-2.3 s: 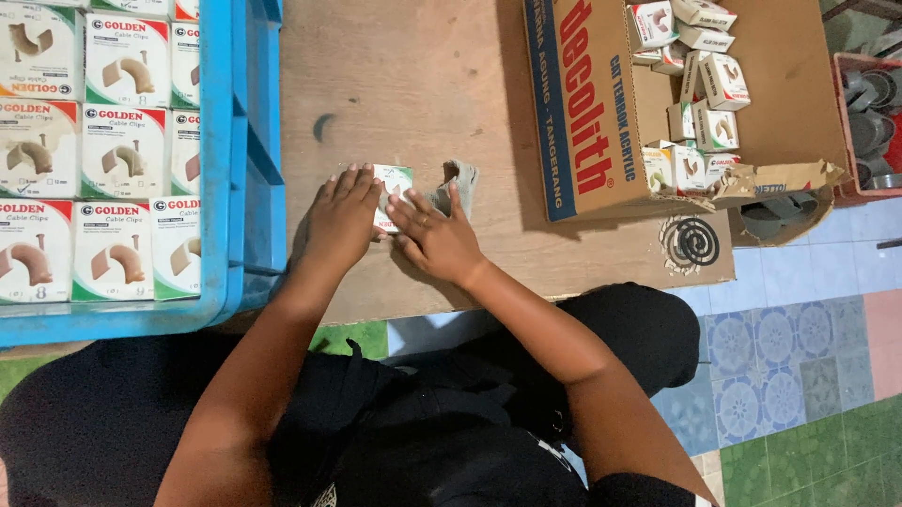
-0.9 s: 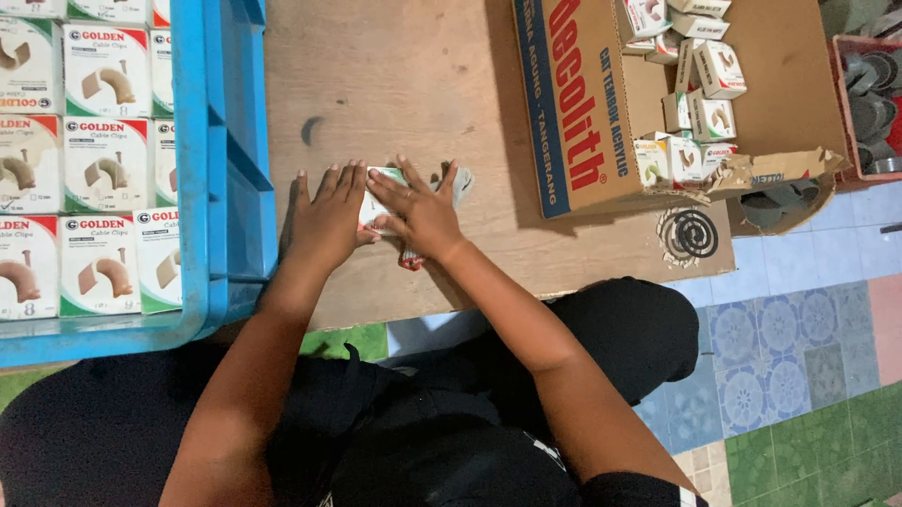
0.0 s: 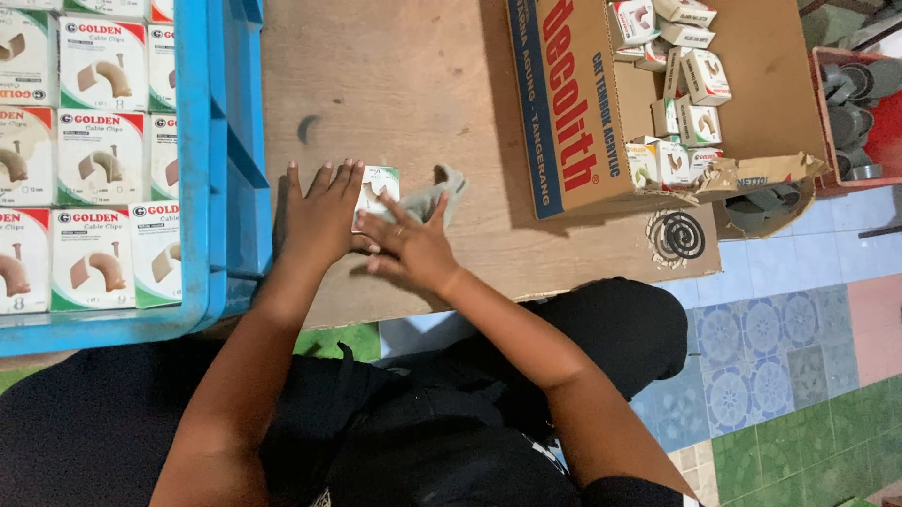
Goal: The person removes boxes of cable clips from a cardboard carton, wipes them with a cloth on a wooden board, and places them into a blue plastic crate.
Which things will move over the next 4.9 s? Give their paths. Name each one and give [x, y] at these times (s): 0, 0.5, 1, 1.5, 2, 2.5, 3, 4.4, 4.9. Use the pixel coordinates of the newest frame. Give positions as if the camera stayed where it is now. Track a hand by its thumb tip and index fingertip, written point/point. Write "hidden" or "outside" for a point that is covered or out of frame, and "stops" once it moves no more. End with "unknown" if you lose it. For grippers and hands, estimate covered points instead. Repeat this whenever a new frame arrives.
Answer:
right hand: [365, 269]/[358, 227] [370, 237]/[365, 199] [370, 202]/[371, 168] [375, 218]/[381, 174] [376, 247]/[377, 197] [401, 259]/[390, 221] [401, 253]/[388, 229] [371, 204]/[367, 178] [362, 230]/[360, 188]

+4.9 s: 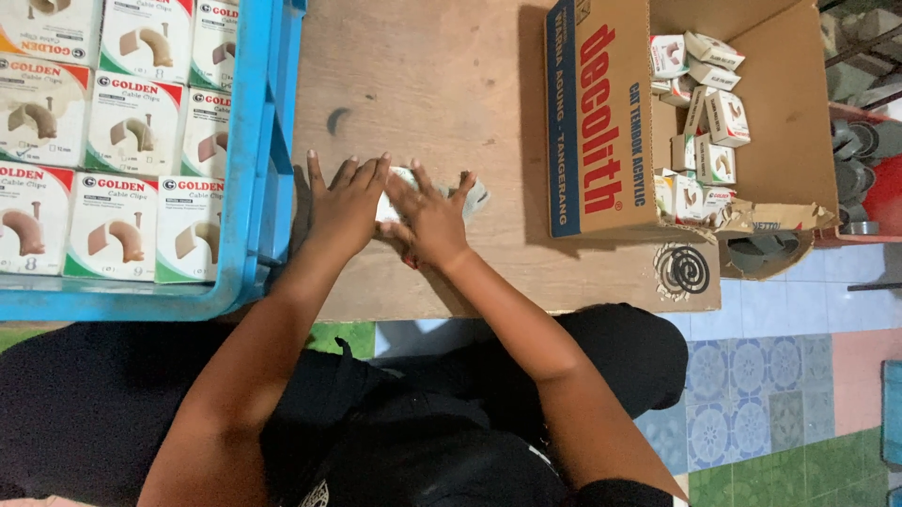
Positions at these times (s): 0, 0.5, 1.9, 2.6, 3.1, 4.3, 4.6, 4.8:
grey cloth glove with red cuff: [433, 213] [439, 215] [442, 215] [444, 221] stops
left hand: [381, 228]/[384, 156] [387, 233]/[384, 160] [388, 229]/[387, 166] [386, 231]/[387, 166] [387, 231]/[387, 166] [390, 234]/[392, 167] [392, 238]/[393, 168] [396, 238]/[392, 168]
right hand: [379, 224]/[382, 182] [383, 268]/[381, 220] [413, 213]/[415, 179] [398, 252]/[399, 210] [411, 260]/[405, 225] [406, 258]/[390, 223] [399, 256]/[386, 222] [423, 259]/[407, 225]

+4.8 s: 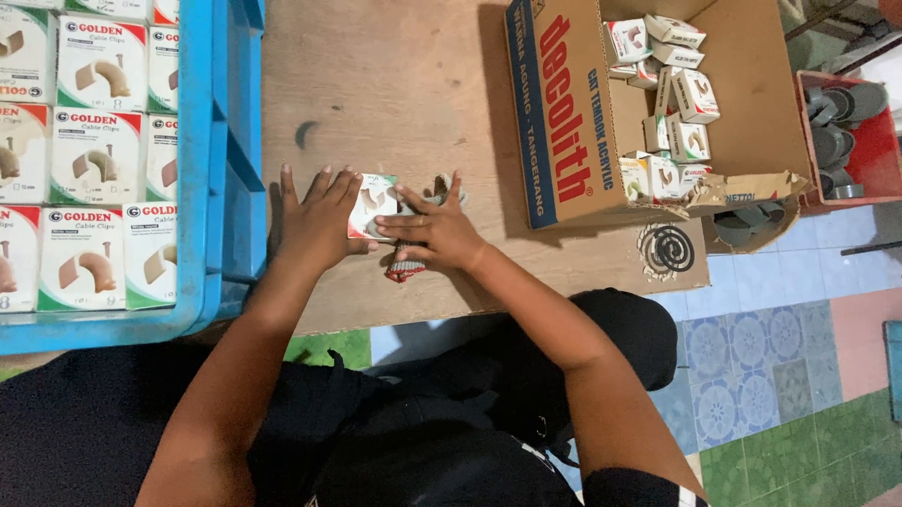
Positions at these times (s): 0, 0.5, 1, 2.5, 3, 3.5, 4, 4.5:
right hand: [398, 262]/[379, 231] [364, 261]/[356, 217] [385, 256]/[387, 209] [386, 237]/[382, 200] [364, 272]/[357, 224] [373, 216]/[374, 185] [367, 259]/[366, 217] [382, 268]/[377, 230]

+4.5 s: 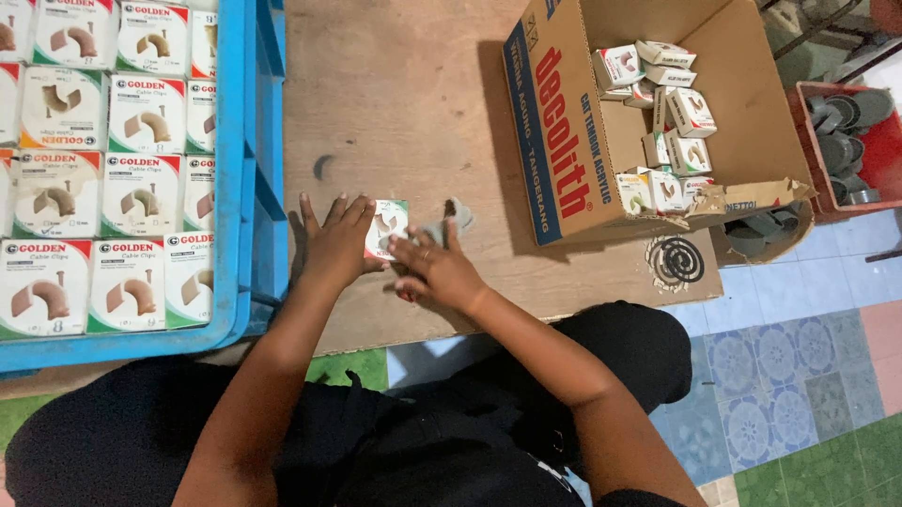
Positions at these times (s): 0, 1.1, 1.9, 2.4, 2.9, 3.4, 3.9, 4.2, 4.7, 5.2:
small white cable clip box: [383, 230] [385, 231] [382, 211] [396, 223] [398, 219] [380, 223] [382, 228] stops
grey cloth glove with red cuff: [427, 245] [436, 251] [443, 254] [443, 254] [443, 254] [443, 254] [433, 250] [428, 248] [421, 244] [420, 237]
left hand: [382, 262]/[370, 205] [386, 261]/[371, 204] [383, 224]/[378, 187] [387, 220]/[383, 220] [392, 234]/[391, 212] [383, 257]/[384, 225] [384, 255]/[373, 207] [382, 261]/[368, 209] [373, 260]/[352, 193] [368, 253]/[357, 195]
right hand: [395, 285]/[390, 250] [405, 257]/[409, 209] [392, 239]/[389, 195] [408, 216]/[417, 182] [411, 230]/[410, 208] [405, 257]/[403, 236] [422, 231]/[417, 213] [388, 294]/[386, 246] [372, 269]/[374, 223] [356, 269]/[360, 216]

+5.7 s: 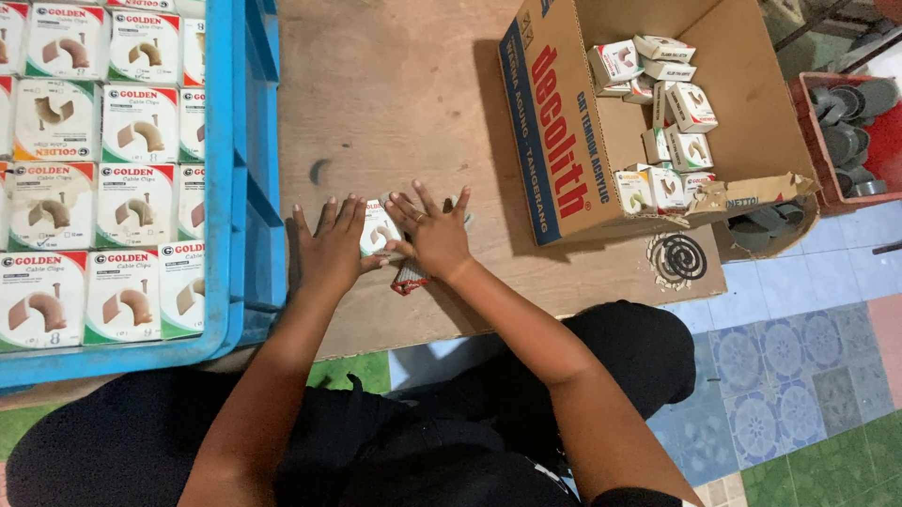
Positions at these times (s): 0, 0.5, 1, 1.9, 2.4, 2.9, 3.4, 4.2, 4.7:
right hand: [384, 248]/[389, 208] [397, 279]/[393, 241] [382, 295]/[373, 254] [386, 244]/[384, 214] [394, 295]/[386, 253] [392, 247]/[394, 214] [367, 254]/[368, 218] [398, 266]/[401, 228] [399, 269]/[401, 232]

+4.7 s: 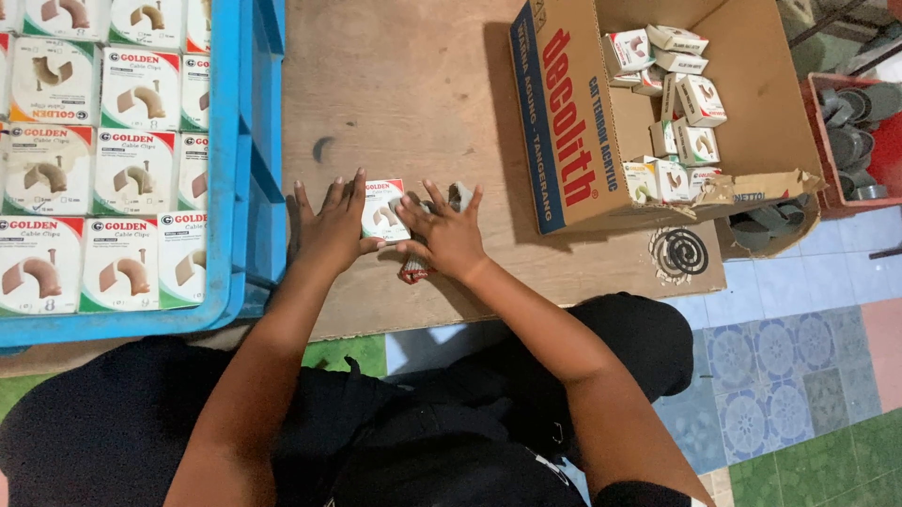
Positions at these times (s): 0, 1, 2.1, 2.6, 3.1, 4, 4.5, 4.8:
left hand: [379, 239]/[357, 169] [375, 254]/[352, 164] [384, 240]/[365, 188] [384, 240]/[365, 187] [386, 239]/[367, 186] [379, 249]/[369, 191] [378, 266]/[369, 187] [359, 289]/[350, 169]
right hand: [396, 249]/[399, 212] [379, 272]/[365, 240] [385, 246]/[387, 207] [386, 269]/[386, 223] [389, 269]/[390, 225] [404, 251]/[382, 195] [413, 269]/[394, 200] [405, 293]/[379, 194]

